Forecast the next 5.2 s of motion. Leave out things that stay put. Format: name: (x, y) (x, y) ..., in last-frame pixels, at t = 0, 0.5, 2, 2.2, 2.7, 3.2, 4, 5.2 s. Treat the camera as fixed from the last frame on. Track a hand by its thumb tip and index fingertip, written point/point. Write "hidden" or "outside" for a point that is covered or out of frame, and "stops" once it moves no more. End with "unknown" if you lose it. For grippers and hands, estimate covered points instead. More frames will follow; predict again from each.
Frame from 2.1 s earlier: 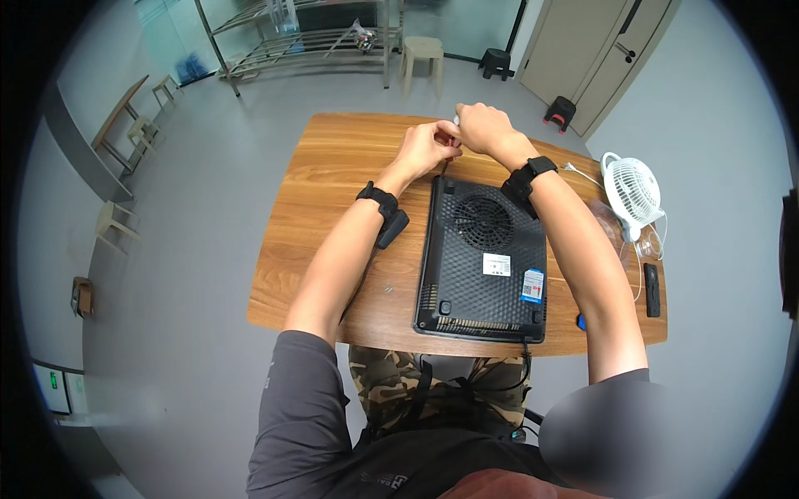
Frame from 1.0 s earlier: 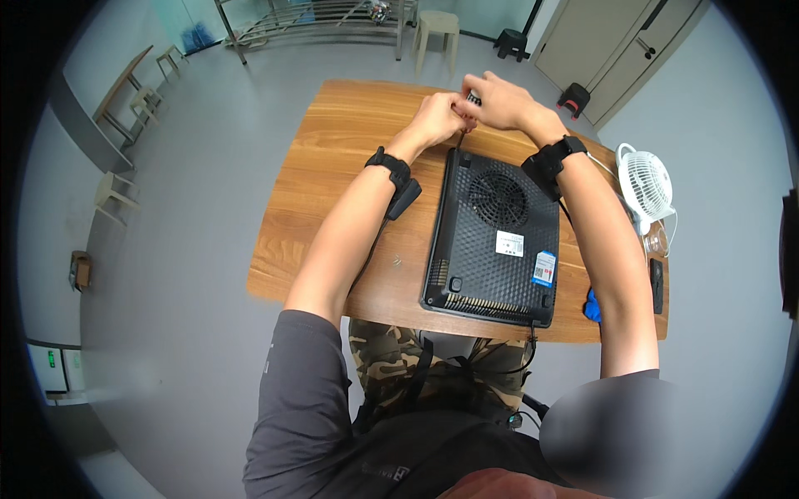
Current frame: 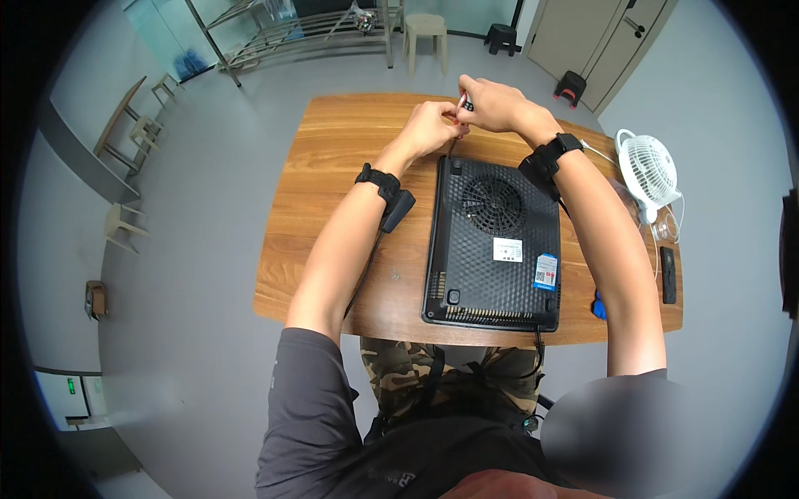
red and white screwdriver: (459, 121) (453, 115) (454, 115) (460, 123) (516, 152) (601, 214) (622, 234) (653, 282)
small metal screw: hidden hidden (443, 149) (434, 156) (417, 205) (392, 249) (393, 258) hidden
left hand: (467, 131)/(461, 125) (468, 134)/(457, 125) (442, 147)/(439, 128) (431, 165)/(429, 153) (410, 205)/(411, 199) (391, 249)/(389, 247) (395, 255)/(392, 250) (451, 234)/(446, 225)
right hand: (457, 109)/(472, 92) (451, 105)/(466, 93) (444, 92)/(470, 94) (441, 93)/(466, 98) (477, 101)/(498, 106) (564, 146)/(576, 150) (573, 163)/(580, 164) (605, 226)/(616, 217)

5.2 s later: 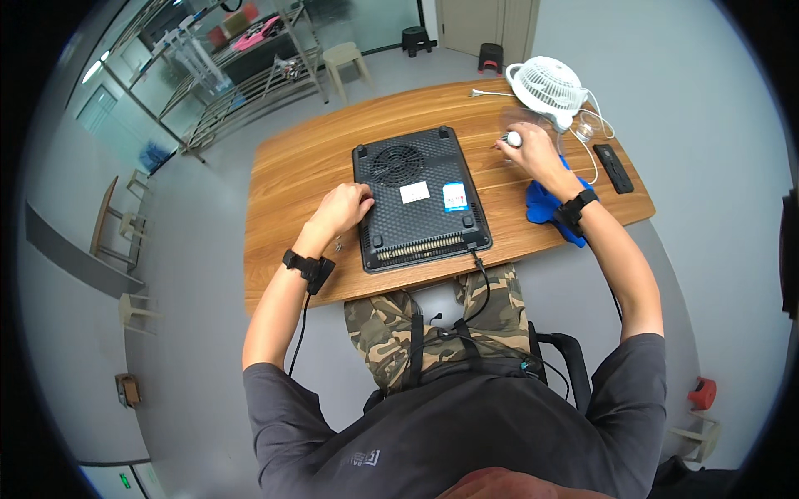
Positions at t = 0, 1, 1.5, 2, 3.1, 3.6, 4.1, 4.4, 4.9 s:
red and white screwdriver: (507, 141) (508, 181) (506, 179) (501, 169) stops
black induction cooker base with copper coil: (417, 197) (417, 197) (417, 197) (418, 197) (416, 195) (419, 186) (394, 180) (372, 178) (324, 181)
left hand: (370, 201)/(367, 197) (369, 209)/(368, 205) (371, 229)/(365, 213) (385, 244)/(362, 222) (378, 243)/(362, 219) (375, 240)/(361, 219) (431, 139)/(384, 138) (414, 136)/(364, 155) (319, 148)/(293, 177)
right hand: (500, 142)/(510, 130) (503, 199)/(514, 191) (504, 204)/(522, 197) (468, 236)/(482, 204) (461, 224)/(477, 197) (471, 182)/(468, 181) (436, 141)/(429, 146) (404, 139)/(391, 142) (380, 208)/(386, 217)

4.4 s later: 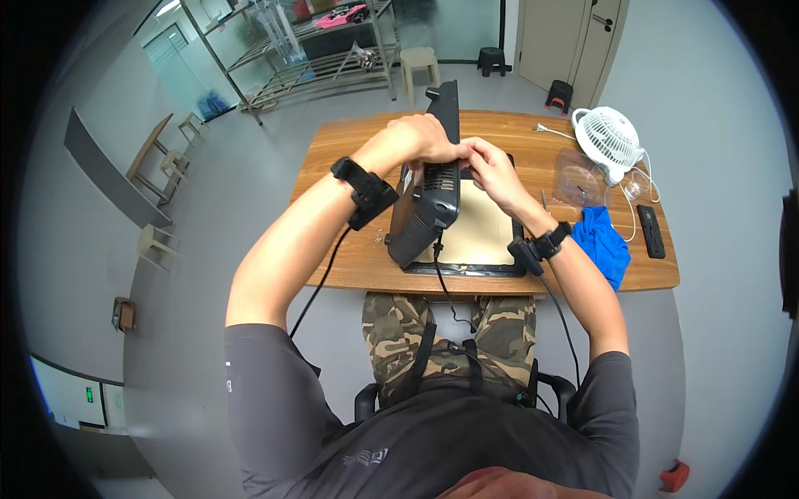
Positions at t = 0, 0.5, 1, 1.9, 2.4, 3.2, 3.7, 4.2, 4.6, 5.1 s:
red and white screwdriver: (544, 202) (544, 202) (544, 202) (544, 202) (544, 202) (544, 202) (544, 202) (544, 202) (528, 197) (526, 175)
black induction cooker base with copper coil: (427, 183) (384, 174) (369, 170) (456, 199) (461, 208) stops
left hand: (477, 155)/(426, 161) (388, 142)/(355, 162) (339, 147)/(328, 164) (396, 203)/(398, 210) (405, 216)/(408, 221) (408, 215)/(405, 212) (408, 214)/(407, 211) (402, 217)/(408, 208) (404, 217)/(407, 208) (405, 217)/(400, 213)
right hand: (467, 155)/(454, 155) (426, 214)/(430, 224) (404, 220)/(412, 231) (511, 212)/(519, 213) (516, 216)/(524, 216) (518, 216)/(527, 226) (518, 219)/(527, 231) (551, 244)/(569, 242) (543, 246)/(561, 241) (578, 218)/(585, 216)

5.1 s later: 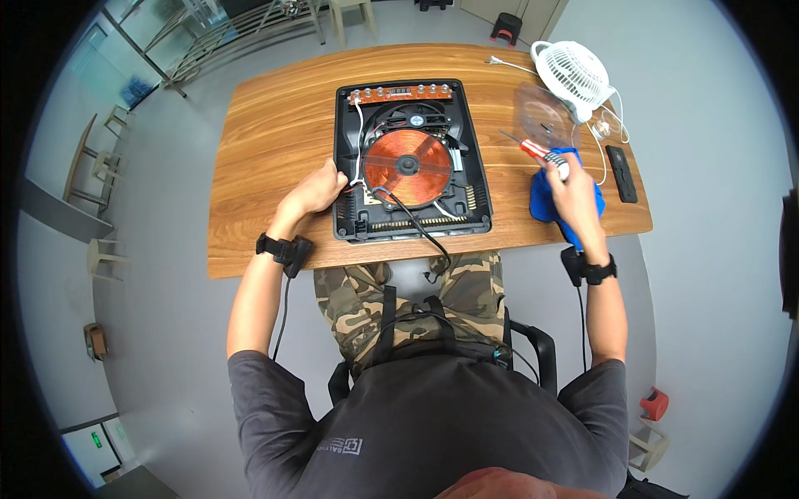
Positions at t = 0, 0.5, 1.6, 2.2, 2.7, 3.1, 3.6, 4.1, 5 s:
red and white screwdriver: (536, 151) (519, 146) (476, 110) (472, 106) stops
left hand: (343, 174)/(336, 170) (341, 172)/(327, 173) (442, 130)/(445, 112) (459, 115)/(457, 103) (455, 111)/(456, 104) (456, 114)/(452, 102) (455, 114)/(450, 103) (448, 113)/(440, 101) (450, 110)/(449, 107)
right hand: (549, 164)/(555, 161) (532, 134)/(541, 139) (459, 90)/(484, 97) (456, 88)/(478, 92) (454, 84)/(474, 88) (451, 86)/(474, 90) (449, 86)/(473, 89) (442, 82)/(465, 85) (437, 90)/(460, 92)

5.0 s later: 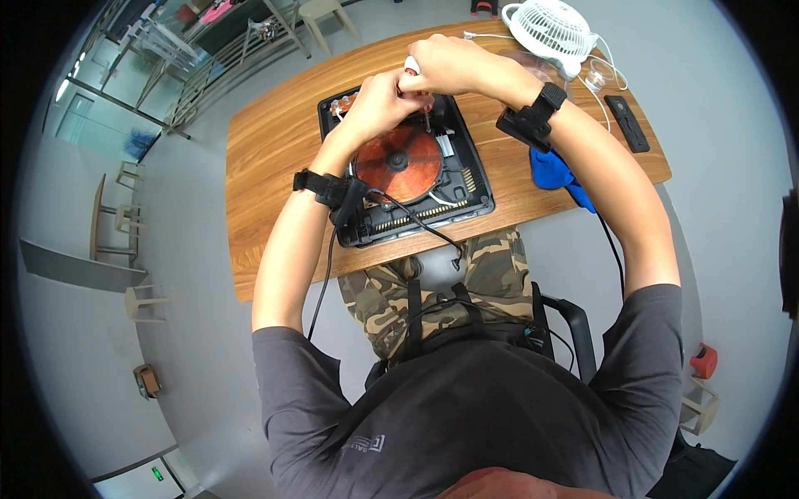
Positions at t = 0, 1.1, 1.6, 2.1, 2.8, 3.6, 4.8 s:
right hand: (403, 82)/(429, 78) (402, 66)/(424, 65) (395, 70)/(426, 73) (403, 79)/(417, 63) (405, 82)/(418, 63) (405, 78)/(425, 68) (407, 83)/(421, 62)

